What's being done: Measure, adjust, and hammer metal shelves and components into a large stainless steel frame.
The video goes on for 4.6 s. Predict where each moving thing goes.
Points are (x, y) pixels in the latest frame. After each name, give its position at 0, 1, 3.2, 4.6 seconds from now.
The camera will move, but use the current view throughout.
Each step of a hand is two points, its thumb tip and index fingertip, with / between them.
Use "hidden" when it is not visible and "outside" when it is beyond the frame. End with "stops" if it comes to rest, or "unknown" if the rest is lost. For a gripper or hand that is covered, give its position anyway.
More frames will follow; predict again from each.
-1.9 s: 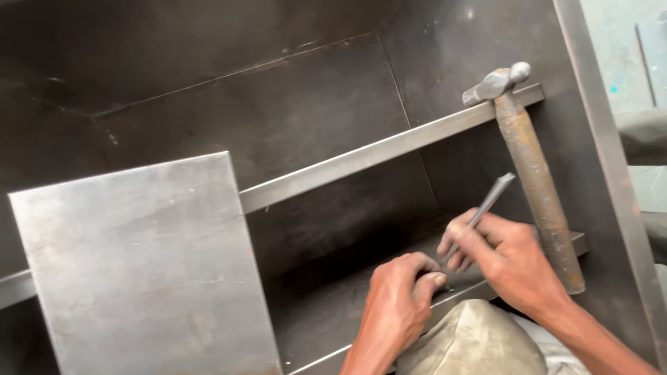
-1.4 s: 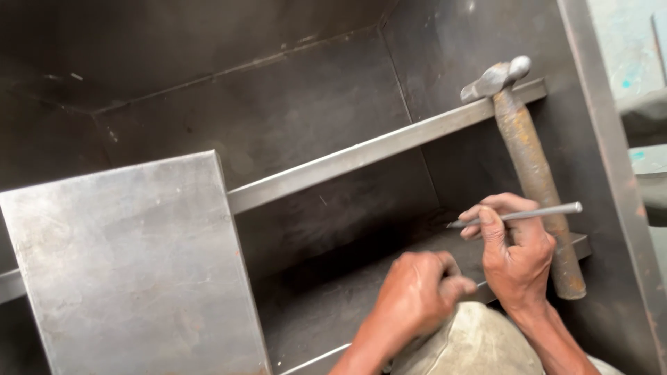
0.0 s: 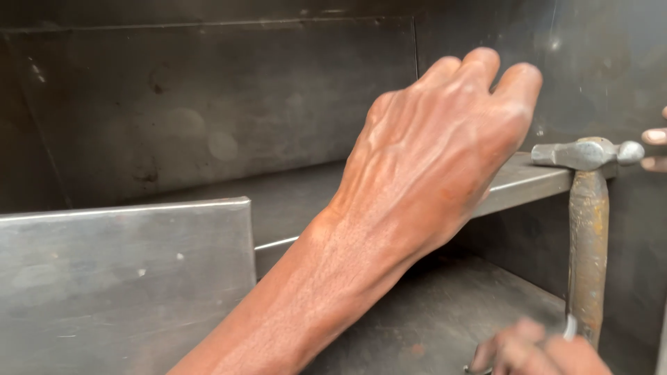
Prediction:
thin steel chisel: (569, 329) (434, 301) hidden outside
left hand: (473, 110)/(490, 100) (502, 94)/(506, 89) outside outside
right hand: (490, 333)/(489, 324) (422, 276)/(430, 288) outside outside

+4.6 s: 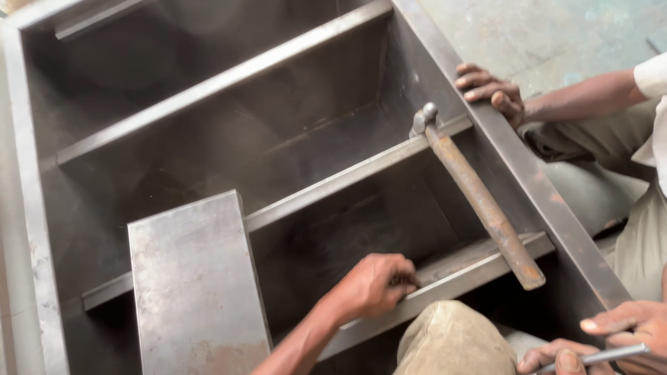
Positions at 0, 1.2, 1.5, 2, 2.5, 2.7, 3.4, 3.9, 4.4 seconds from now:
ball-peen hammer: (476, 193) (466, 165) (459, 166) (564, 264) (543, 288) (529, 264) (430, 185) stops
thin steel chisel: (594, 358) (490, 195) (455, 178) (546, 242) (542, 269) (525, 249) (432, 192) (461, 251) (327, 321)
small metal piece: hidden hidden hidden (416, 281) (412, 281) (410, 281) (404, 282) (386, 260) (309, 327)
left hand: (410, 287)/(416, 281) (419, 314)/(410, 278) (415, 315)/(412, 276) (419, 315)/(392, 253) (419, 311)/(397, 251) (412, 310)/(408, 270) (394, 284)/(406, 282) (367, 266)/(374, 260) (290, 323)/(298, 313)
right hand: (568, 351)/(548, 354) (463, 196)/(466, 147) (452, 190)/(450, 138) (530, 263)/(537, 233) (528, 284)/(526, 257) (512, 278)/(522, 246) (433, 206)/(430, 166) (436, 264)/(436, 235) (313, 336)/(313, 324)

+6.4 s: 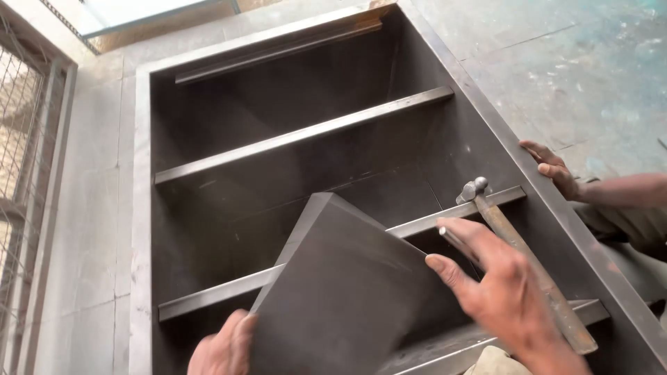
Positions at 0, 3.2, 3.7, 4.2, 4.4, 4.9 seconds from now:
ball-peen hammer: (524, 260) hidden hidden hidden (262, 363) outside
steel door panel with lock: (339, 302) (359, 326) (344, 330) (364, 319) (373, 321) (350, 328)

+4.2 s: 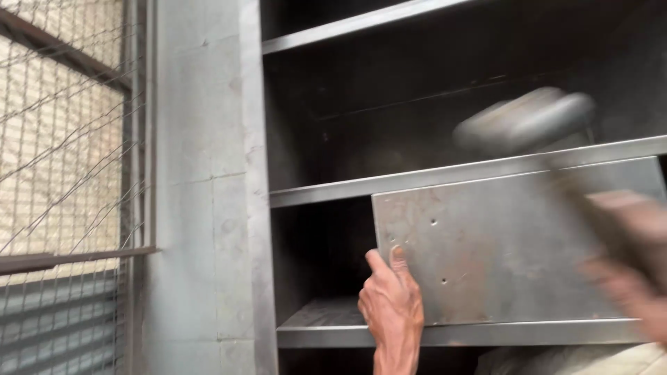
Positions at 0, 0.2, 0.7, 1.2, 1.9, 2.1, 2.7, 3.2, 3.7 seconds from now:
ball-peen hammer: hidden (421, 271) (340, 274) (331, 299) (621, 187) outside outside stops
steel door panel with lock: (521, 245) (524, 250) (510, 252) (504, 257) (485, 240) (475, 259) (499, 247) (496, 244) (518, 247)
left hand: (399, 247)/(389, 267) (412, 267)/(391, 261) (411, 262)/(392, 260) (411, 267)/(403, 269) (388, 259)/(384, 261) (380, 247)/(378, 253) (378, 238)/(379, 246) (376, 181)/(387, 201) (373, 186)/(387, 219)

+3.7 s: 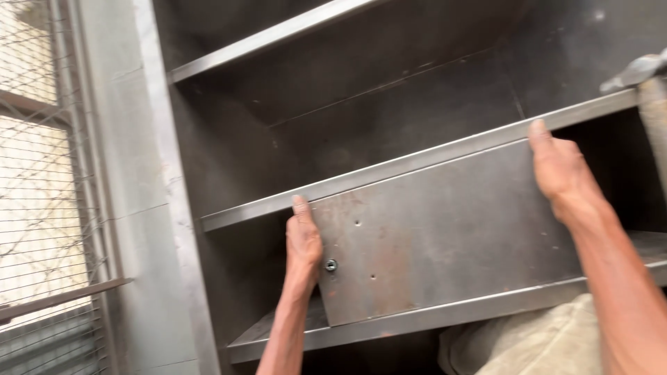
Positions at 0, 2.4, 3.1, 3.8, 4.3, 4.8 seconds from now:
ball-peen hammer: (659, 130) (375, 175) (235, 333) (623, 123) (655, 126) outside
steel door panel with lock: (443, 234) (397, 282) (393, 260) (452, 243) (444, 219) (437, 197)
left hand: (295, 199)/(322, 227) (307, 258)/(310, 259) (309, 260)/(312, 263) (328, 250)/(325, 245) unknown
right hand: (537, 124)/(523, 156) (442, 248)/(435, 237) (258, 329)/(257, 296) (618, 131)/(654, 81) unknown

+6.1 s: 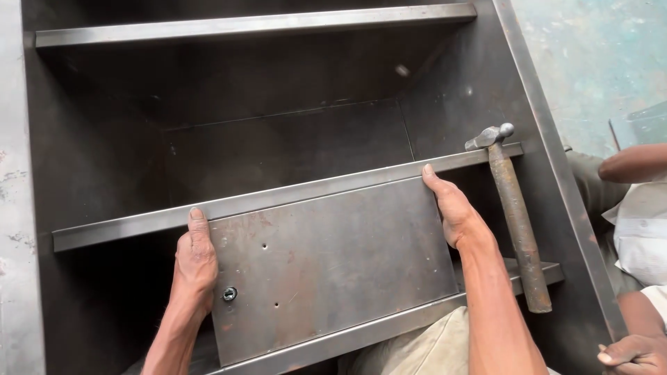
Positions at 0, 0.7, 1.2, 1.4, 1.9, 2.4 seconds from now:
steel door panel with lock: (331, 269) (332, 264) (355, 258) (355, 259) (354, 263) (335, 260)
left hand: (194, 209)/(228, 239) (188, 215)/(205, 261) (195, 214)/(221, 252) (196, 214)/(222, 255) (199, 214)/(229, 248) (200, 209)/(233, 241)

